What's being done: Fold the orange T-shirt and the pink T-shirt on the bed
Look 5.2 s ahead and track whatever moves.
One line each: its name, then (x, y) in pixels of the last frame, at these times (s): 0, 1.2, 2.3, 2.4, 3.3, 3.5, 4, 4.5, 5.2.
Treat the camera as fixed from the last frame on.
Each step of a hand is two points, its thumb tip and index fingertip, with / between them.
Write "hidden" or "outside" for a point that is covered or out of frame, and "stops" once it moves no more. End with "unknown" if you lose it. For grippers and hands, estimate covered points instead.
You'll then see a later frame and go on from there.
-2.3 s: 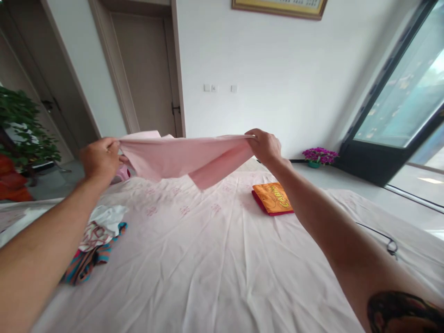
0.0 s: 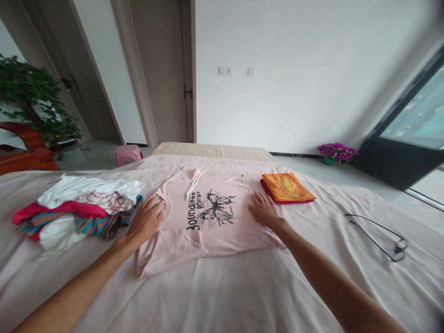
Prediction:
pink printed T-shirt: (207, 216) (209, 215) (209, 205) stops
left hand: (164, 211)/(165, 201) (162, 237)/(162, 231) (170, 200)/(172, 195) (168, 201)/(170, 193) (154, 234)/(147, 236) (154, 235)/(151, 233) (143, 239)/(147, 225) (197, 217)/(196, 204) (190, 202)/(191, 203)
right hand: (249, 205)/(251, 195) (281, 243)/(274, 244) (258, 208)/(258, 199) (259, 207)/(259, 198) (261, 207)/(263, 198) (261, 207)/(264, 198) (260, 208)/(262, 203) (261, 208)/(262, 203) (262, 207)/(261, 207)

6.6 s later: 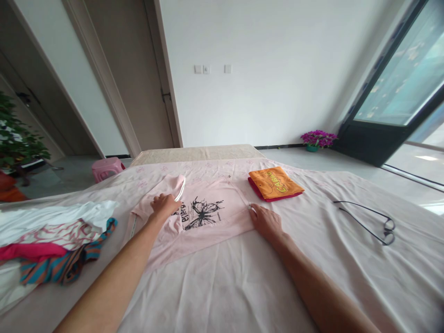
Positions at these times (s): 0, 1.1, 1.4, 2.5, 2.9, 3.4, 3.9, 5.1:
pink printed T-shirt: (196, 216) (190, 222) (193, 223) (189, 234) (189, 234) (187, 235) (188, 231) (191, 229)
left hand: (180, 203)/(175, 201) (127, 246)/(117, 255) (131, 244)/(126, 246) (144, 228)/(142, 228) (139, 225)/(137, 228) (142, 226)/(141, 219) (167, 224)/(168, 217) (152, 199)/(151, 194)
right hand: (251, 209)/(250, 208) (245, 206)/(252, 210) (244, 207)/(251, 210) (179, 227)/(178, 227) (175, 225)/(172, 226) (177, 222)/(174, 220) (189, 209)/(190, 201) (223, 185)/(220, 185)

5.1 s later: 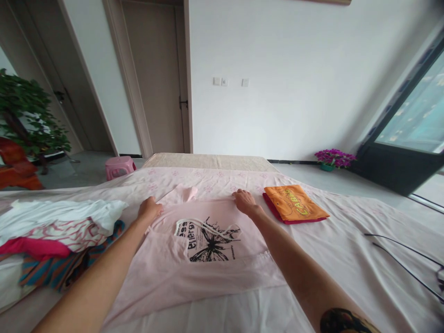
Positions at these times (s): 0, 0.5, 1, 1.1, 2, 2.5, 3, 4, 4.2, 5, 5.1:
pink printed T-shirt: (198, 243) (196, 252) (196, 254) (196, 256) (193, 261) (193, 256) (195, 258) (192, 261) stops
left hand: (162, 205)/(161, 199) (153, 225)/(154, 220) unknown
right hand: (236, 199)/(233, 197) (248, 214)/(244, 217) (253, 226)/(244, 225) (255, 228)/(244, 226) (195, 258)/(175, 247) (176, 287)/(173, 285) (171, 291)/(169, 292) (195, 241)/(191, 235) (193, 238)/(191, 238) stops

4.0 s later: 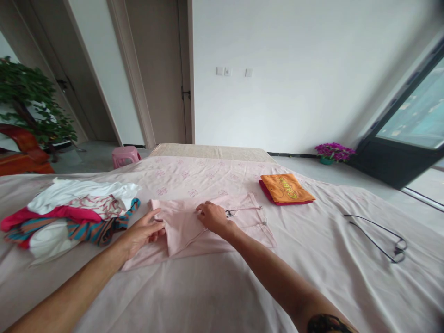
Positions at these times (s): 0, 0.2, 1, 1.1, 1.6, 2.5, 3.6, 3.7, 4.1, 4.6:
left hand: (165, 220)/(162, 210) (167, 220)/(166, 212) (168, 198)/(168, 193) (167, 198)/(168, 192) (164, 192)/(164, 186) (150, 225)/(152, 226) (159, 233)/(171, 229) (159, 232)/(170, 229) (165, 205)/(168, 204) (161, 218)/(167, 217)
right hand: (201, 214)/(197, 211) (199, 212)/(197, 212) (199, 210)/(196, 211) (198, 210)/(196, 211) (203, 196)/(199, 196) (204, 221)/(198, 219) (261, 216)/(255, 218) (262, 217)/(254, 218) (204, 243)/(188, 235) unknown

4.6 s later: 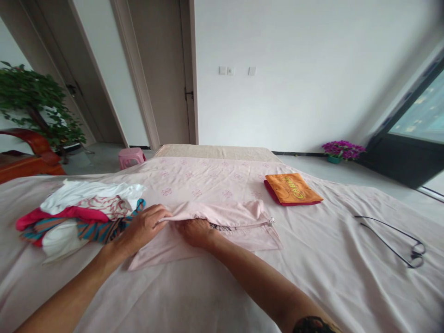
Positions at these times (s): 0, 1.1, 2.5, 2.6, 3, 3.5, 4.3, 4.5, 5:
left hand: (166, 219)/(171, 218) (191, 213)/(193, 204) (148, 237)/(151, 241) (146, 225)/(150, 227) (179, 219)/(178, 208) (161, 215)/(167, 210) (204, 229)/(212, 224) (201, 228)/(210, 223) (211, 239)/(218, 227)

